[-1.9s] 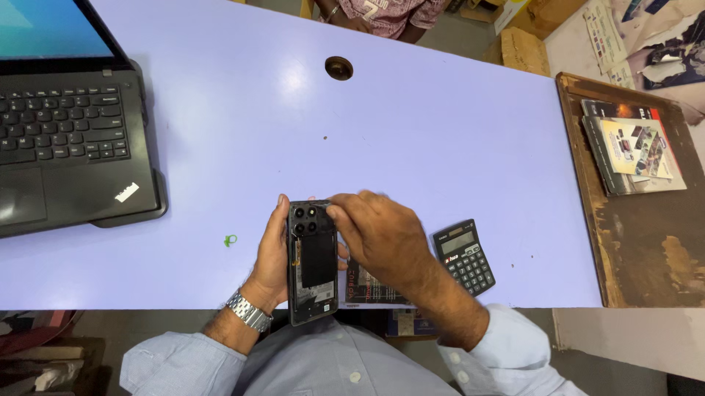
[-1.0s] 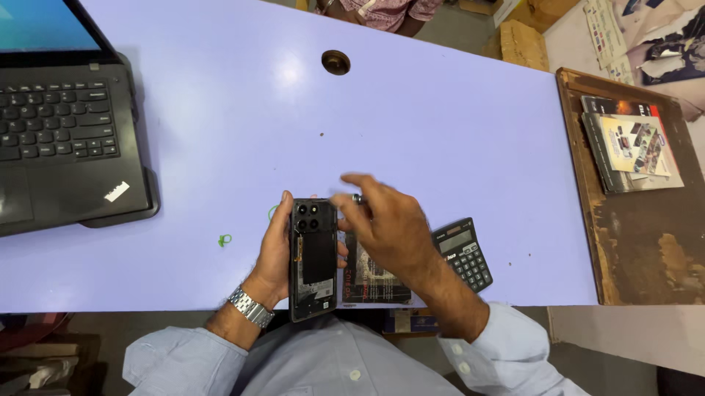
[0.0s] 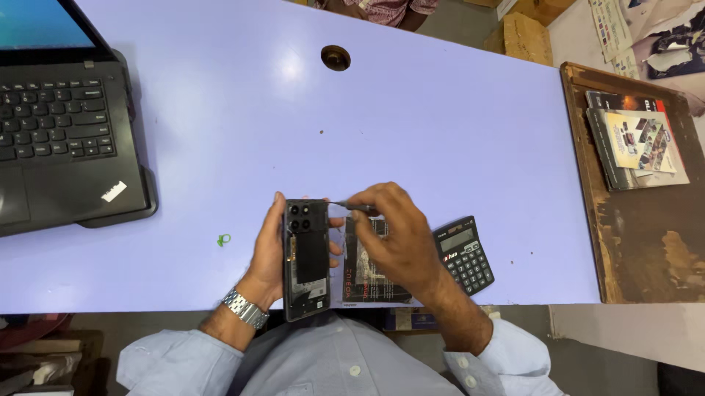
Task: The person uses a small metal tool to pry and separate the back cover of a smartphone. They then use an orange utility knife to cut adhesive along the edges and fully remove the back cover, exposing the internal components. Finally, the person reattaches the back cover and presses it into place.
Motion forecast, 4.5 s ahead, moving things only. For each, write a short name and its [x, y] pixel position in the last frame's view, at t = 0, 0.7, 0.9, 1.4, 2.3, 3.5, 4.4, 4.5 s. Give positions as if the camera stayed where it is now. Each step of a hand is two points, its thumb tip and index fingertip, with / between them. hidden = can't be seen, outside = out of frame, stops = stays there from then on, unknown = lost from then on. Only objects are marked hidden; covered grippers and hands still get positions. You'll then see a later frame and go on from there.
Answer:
black smartphone with exposed back: [306, 260] [313, 266] [314, 267] [314, 267] [314, 264] [280, 254] [308, 268] [309, 268]
small metal screwdriver: [357, 207] [349, 218] [348, 219] [349, 219] [354, 214] [390, 204] [321, 214] [320, 211]
left hand: [275, 194]/[331, 202] [283, 202]/[336, 217] [287, 202]/[338, 219] [285, 204]/[335, 218] [283, 200]/[334, 215] [234, 195]/[297, 193] [280, 201]/[333, 212] [281, 199]/[336, 219]
right hand: [360, 215]/[354, 206] [347, 224]/[342, 215] [345, 224]/[341, 215] [347, 224]/[342, 215] [352, 223]/[350, 213] [393, 209]/[392, 201] [320, 226]/[326, 206] [319, 222]/[324, 206]

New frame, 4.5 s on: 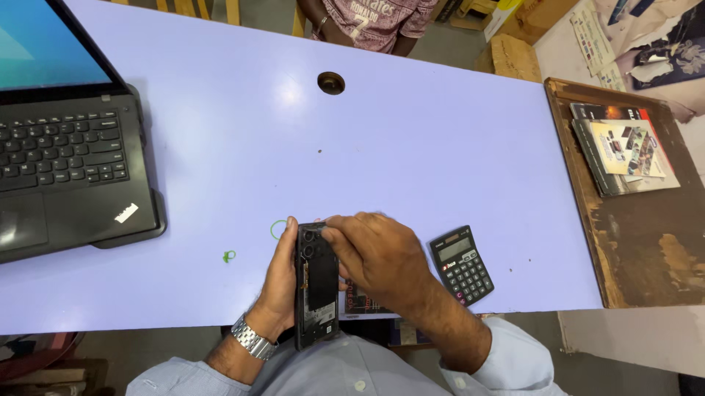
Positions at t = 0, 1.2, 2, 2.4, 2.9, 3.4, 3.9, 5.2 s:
small metal screwdriver: [325, 228] [335, 222] [340, 228] [338, 225] [338, 223] [338, 229] [369, 231] [324, 249]
left hand: [289, 217]/[342, 236] [281, 213]/[335, 231] [284, 211]/[339, 233] [287, 212]/[337, 231] [289, 213]/[341, 232] [288, 213]/[340, 235] [279, 213]/[330, 226] [290, 213]/[340, 226]
right hand: [324, 238]/[329, 223] [324, 230]/[326, 210] [334, 239]/[333, 221] [331, 237]/[333, 219] [337, 236]/[336, 208] [330, 239]/[331, 223] [365, 237]/[364, 229] [321, 258]/[327, 241]

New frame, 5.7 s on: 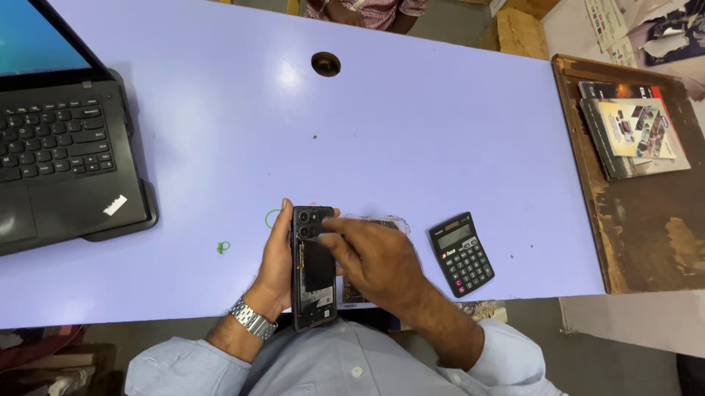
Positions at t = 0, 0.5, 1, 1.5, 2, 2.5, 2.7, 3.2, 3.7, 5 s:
small metal screwdriver: [319, 238] [325, 236] [327, 237] [340, 232] [335, 231] [378, 238] [358, 263] [363, 239] [360, 234] [363, 224]
left hand: [282, 205]/[329, 215] [279, 202]/[328, 211] [281, 198]/[331, 211] [273, 199]/[329, 212] [279, 210]/[330, 226] [257, 203]/[326, 203] [257, 203]/[337, 194] [248, 204]/[337, 198] [262, 204]/[337, 199] [262, 199]/[333, 202]
right hand: [323, 241]/[326, 221] [327, 244]/[326, 222] [326, 245]/[328, 232] [353, 247]/[345, 234] [344, 237]/[338, 230] [373, 249]/[376, 239] [367, 274]/[376, 266] [374, 248]/[378, 239] [359, 246]/[367, 230] [354, 235]/[360, 219]

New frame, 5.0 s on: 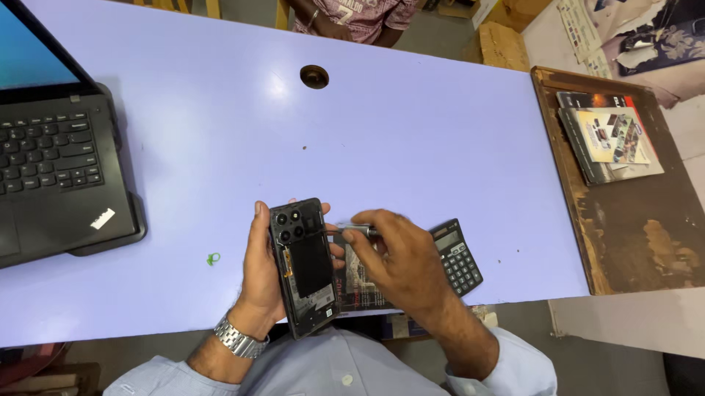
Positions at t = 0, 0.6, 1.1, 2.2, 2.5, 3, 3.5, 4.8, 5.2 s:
black smartphone with exposed back: [304, 267] [295, 274] [309, 278] [277, 211] [272, 207] [270, 207] [273, 205] [278, 217] [301, 230]
small metal screwdriver: [357, 229] [351, 228] [338, 239] [388, 248] [376, 260] [357, 255] [358, 248] [359, 244] [336, 241]
left hand: [257, 205]/[327, 208] [256, 215]/[310, 225] [276, 220]/[324, 235] [201, 200]/[293, 158] [198, 200]/[279, 151] [213, 198]/[296, 163] [218, 184]/[298, 166] [237, 196]/[302, 188] [276, 202]/[319, 206]
right hand: [347, 239]/[354, 224] [350, 233]/[349, 225] [344, 248]/[342, 240] [396, 255]/[400, 245] [384, 266]/[387, 260] [360, 262]/[365, 253] [361, 262]/[360, 238] [367, 254]/[359, 249] [342, 249]/[336, 244]

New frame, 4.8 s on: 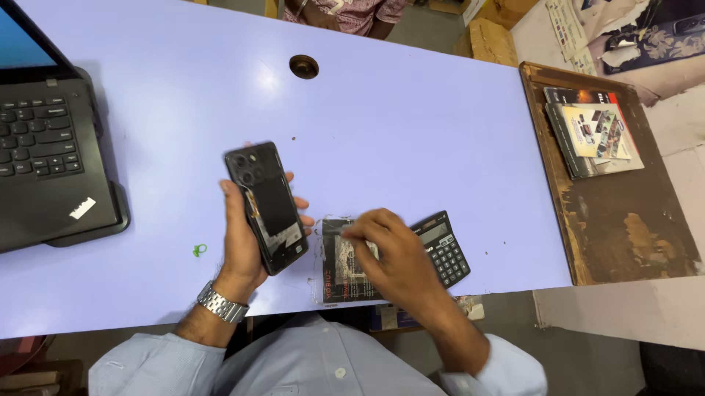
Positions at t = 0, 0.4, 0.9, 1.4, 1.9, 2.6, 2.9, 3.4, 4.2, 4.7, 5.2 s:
black smartphone with exposed back: [267, 207] [290, 220] [265, 213] [270, 194] [273, 195] [277, 196] [279, 197] [280, 199] [287, 212] [295, 214] [276, 193]
small metal screwdriver: [348, 232] [325, 231] [360, 233] [335, 255] [321, 250] [321, 243] [323, 242] [329, 242] [344, 228] [348, 231] [344, 251]
left hand: [223, 185]/[290, 177] [263, 192]/[307, 196] [220, 189]/[287, 186] [204, 175]/[298, 160] [208, 174]/[301, 161] [224, 169]/[301, 162] [227, 167]/[301, 160] [228, 170]/[302, 166] [255, 181]/[307, 190] [271, 184]/[314, 194] [216, 169]/[301, 161]
right hand: [356, 242]/[348, 237] [330, 238]/[325, 233] [367, 240]/[362, 232] [346, 270]/[345, 253] [328, 265]/[327, 251] [324, 251]/[322, 230] [327, 249]/[326, 231] [328, 250]/[328, 235] [343, 234]/[340, 226] [353, 239]/[351, 231] [352, 264]/[351, 253]

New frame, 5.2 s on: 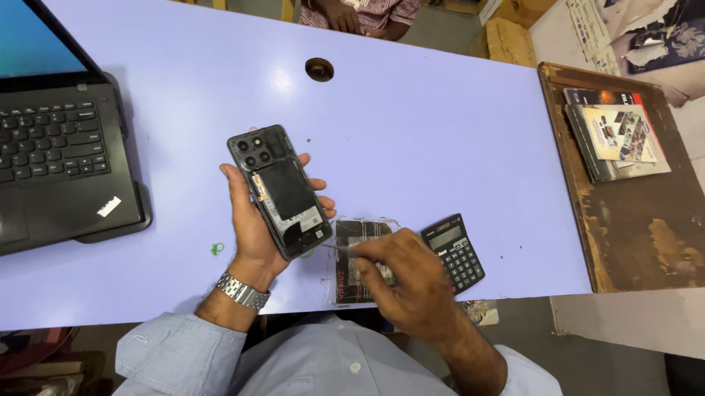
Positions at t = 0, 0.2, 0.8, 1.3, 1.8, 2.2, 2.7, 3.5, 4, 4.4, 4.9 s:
black smartphone with exposed back: [280, 191] [283, 190] [283, 192] [285, 194] [287, 194] [287, 194] [289, 193] [290, 190] [289, 189] [282, 196] [301, 207]
small metal screwdriver: [349, 250] [335, 253] [323, 250] [331, 244] [329, 246] [325, 246] [330, 242] [338, 233] [338, 233] [352, 220] [335, 224]
left hand: [219, 169]/[305, 158] [221, 166]/[310, 153] [234, 170]/[297, 148] [233, 165]/[311, 164] [237, 165]/[311, 167] [241, 164]/[312, 165] [242, 162]/[312, 165] [243, 161]/[313, 162] [242, 156]/[312, 160] [247, 166]/[305, 171] [281, 176]/[320, 188]
right hand: [358, 263]/[357, 252] [346, 265]/[342, 251] [333, 265]/[328, 248] [334, 253]/[338, 236] [333, 258]/[331, 245] [330, 258]/[327, 244] [334, 244]/[333, 234] [341, 241]/[333, 217] [336, 244]/[333, 233] [359, 233]/[354, 224] [339, 232]/[335, 223]

